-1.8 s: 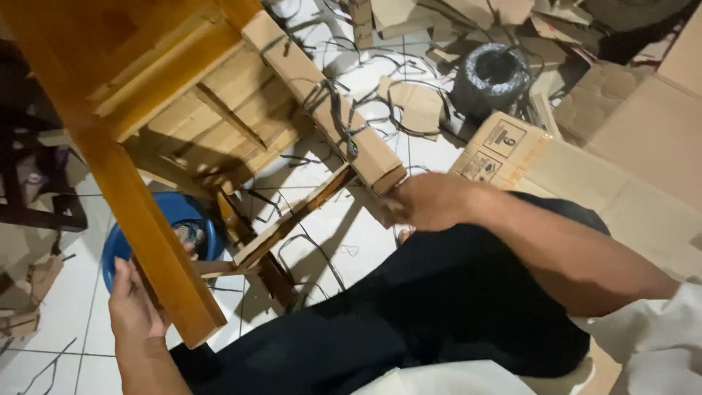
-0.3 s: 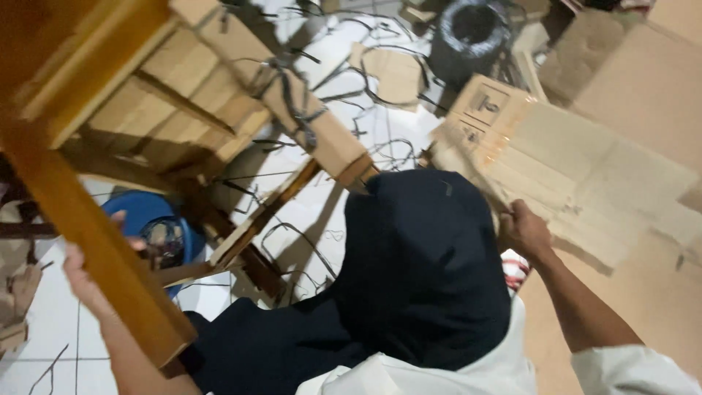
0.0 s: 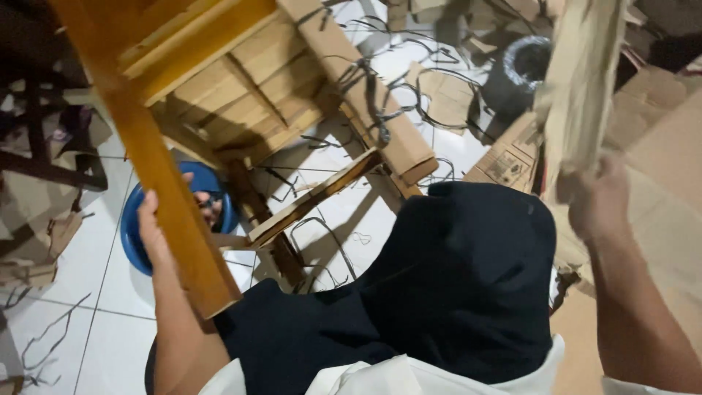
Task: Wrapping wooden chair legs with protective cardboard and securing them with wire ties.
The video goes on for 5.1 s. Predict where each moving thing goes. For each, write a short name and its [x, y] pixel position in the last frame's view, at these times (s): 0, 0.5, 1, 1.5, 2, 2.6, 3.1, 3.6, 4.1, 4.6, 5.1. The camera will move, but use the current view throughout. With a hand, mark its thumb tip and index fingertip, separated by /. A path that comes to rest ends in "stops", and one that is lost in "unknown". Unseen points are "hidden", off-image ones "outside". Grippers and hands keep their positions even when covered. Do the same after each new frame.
folded cardboard strip: [581, 82] [296, 20] [172, 107] [184, 91] [192, 113] [183, 184] [183, 209] [179, 206] [180, 208] [178, 205] [174, 203]
left hand: [152, 194]/[191, 179] [119, 182]/[102, 168] [214, 156]/[215, 146] [217, 160]/[211, 137] [223, 167]/[222, 146] [154, 177]/[112, 176] [185, 196]/[138, 172] [189, 203]/[133, 182] [174, 160]/[103, 143] [169, 158]/[106, 134] [167, 159]/[106, 134]
right hand: [571, 166]/[571, 163] [338, 111]/[336, 51] [234, 195]/[215, 147] [230, 163]/[247, 129] [206, 167]/[219, 157] [189, 210]/[208, 204] [191, 239]/[213, 232] [183, 237]/[181, 183] [195, 273]/[165, 249] [168, 324]/[177, 307] [164, 344]/[195, 304]

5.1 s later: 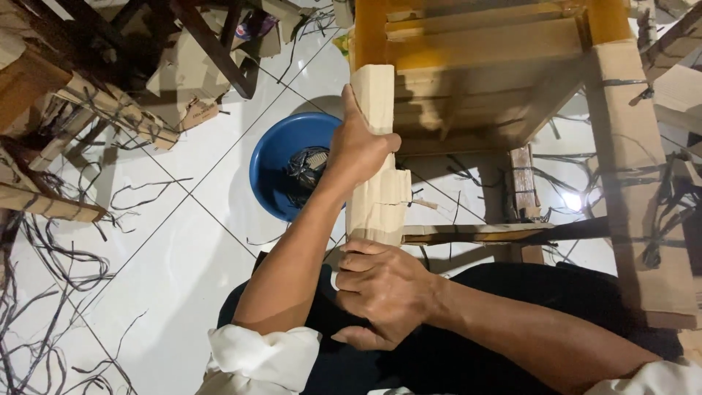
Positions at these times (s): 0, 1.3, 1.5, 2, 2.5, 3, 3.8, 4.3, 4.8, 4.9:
blue plastic basin: [302, 168] [289, 155] [255, 147] [209, 3] outside outside [664, 253] [632, 250] stops
left hand: [392, 144]/[343, 85] [315, 200]/[299, 202] [278, 189]/[277, 191] [232, 96]/[230, 103] [437, 55]/[418, 49] outside/[665, 127] [426, 189]/[388, 123] [414, 192]/[392, 128] stops
right hand: [332, 336]/[357, 304] [405, 231]/[391, 213] [410, 233]/[395, 216] [454, 241]/[437, 230] outside outside [686, 328]/outside [690, 321]/outside [578, 271]/[574, 268] [571, 265]/[570, 270]

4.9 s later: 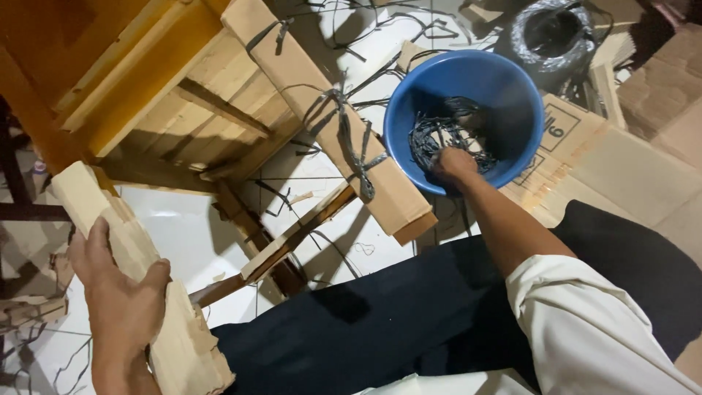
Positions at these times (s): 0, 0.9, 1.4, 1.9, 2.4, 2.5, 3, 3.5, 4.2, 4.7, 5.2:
folded cardboard strip: [145, 281] [145, 291] [151, 293] [162, 288] [156, 290] [150, 293] [123, 314] [123, 314] [169, 275] [157, 286] [122, 320]
black wire tie: hidden [454, 92] [481, 83] outside [132, 305] [101, 340] [132, 370] [167, 325] [200, 294] [197, 297] [197, 300]
left hand: [158, 263]/[99, 224] [150, 271]/[100, 228] [160, 277]/[103, 232] [147, 262]/[101, 230] [100, 285]/[88, 259] [64, 309]/[89, 280] [95, 381]/[101, 337] [135, 350]/[160, 352] [207, 311]/[218, 301] [175, 320]/[206, 296] [171, 372]/[219, 323]
right hand: [436, 165]/[442, 168] [453, 104]/[451, 106] [481, 82]/[477, 82] [367, 15]/[369, 42] [163, 311]/[174, 304] [149, 336]/[153, 340] [148, 364]/[164, 375] [190, 310]/[210, 323] [213, 301]/[209, 295] [226, 290]/[233, 306] [232, 296]/[226, 306]

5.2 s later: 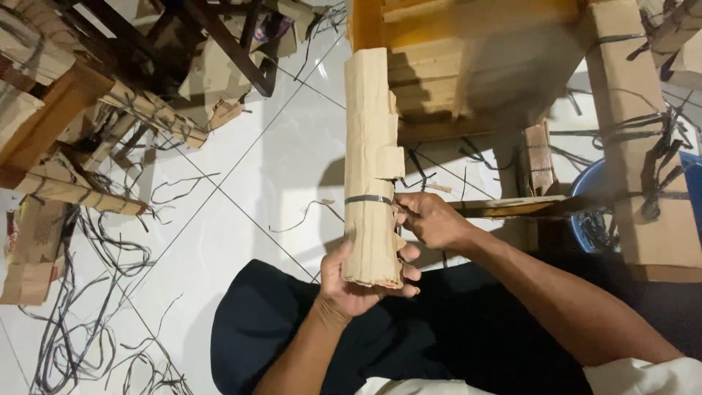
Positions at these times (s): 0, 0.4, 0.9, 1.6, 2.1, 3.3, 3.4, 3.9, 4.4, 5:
black wire tie: [370, 199] [372, 194] [374, 195] [382, 199] [377, 198] [385, 179] [385, 179] [383, 179] [391, 195] [390, 188]
left hand: [348, 233]/[400, 225] [383, 242]/[396, 236] [402, 247]/[348, 184] [389, 247]/[392, 213] [392, 253]/[393, 218] [381, 188]/[385, 193] [381, 188]/[383, 193] [374, 180]/[384, 192] [386, 186]/[394, 184] [385, 196]/[393, 190]
right hand: [399, 214]/[385, 219] [401, 212]/[398, 227] [406, 219]/[398, 224] [426, 199]/[425, 226] [398, 193]/[404, 212] [417, 161]/[415, 151] [411, 190]/[399, 185] [391, 198]/[393, 200] [398, 198]/[394, 205] [399, 179]/[397, 178]

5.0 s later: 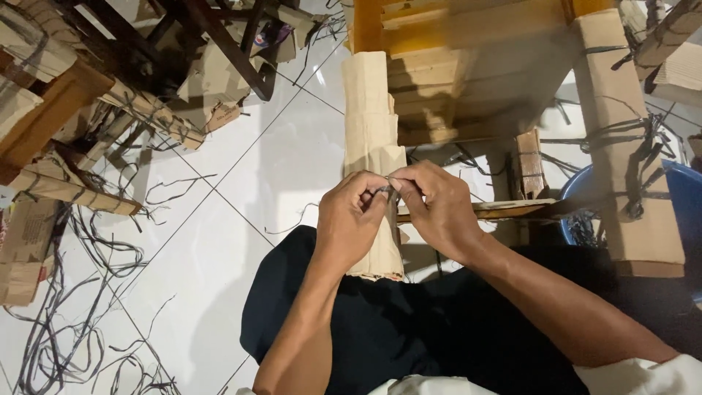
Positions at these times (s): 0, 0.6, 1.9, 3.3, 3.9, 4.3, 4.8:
black wire tie: [388, 189] [387, 190] [375, 197] [374, 201] [373, 202] [392, 200] [400, 203]
left hand: [384, 196]/[392, 190] [375, 193]/[380, 187] [341, 195]/[340, 217] [353, 161]/[358, 182] [347, 210]/[358, 189] [387, 194]/[397, 198] [397, 184]/[394, 171]
right hand: [398, 180]/[395, 179] [397, 185]/[392, 200] [426, 183]/[430, 205] [400, 197]/[401, 220] [402, 194]/[404, 218] [404, 191]/[403, 216] [422, 189]/[424, 216]

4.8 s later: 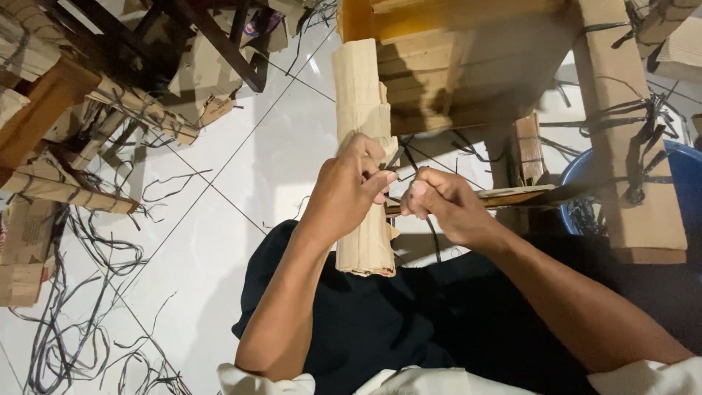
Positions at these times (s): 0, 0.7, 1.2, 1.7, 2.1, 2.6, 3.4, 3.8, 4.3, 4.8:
black wire tie: [393, 195] [394, 173] [382, 183] [377, 180] [373, 181] [375, 185] [377, 184] [378, 192] stops
left hand: [389, 176]/[386, 162] [384, 183]/[390, 182] [374, 179]/[375, 183] [370, 176]/[372, 186] [365, 179]/[358, 161] [363, 194]/[366, 188] [376, 199]/[373, 192] [364, 199]/[363, 203] [354, 206]/[355, 211] [385, 131]/[335, 107]
right hand: [414, 180]/[417, 208] [425, 149]/[408, 145] [399, 188]/[396, 195] [383, 191]/[387, 174] [381, 189]/[378, 179] [386, 185]/[376, 191] [380, 182]/[374, 192] [385, 183]/[385, 193] [389, 186]/[399, 200] [392, 190]/[395, 208]

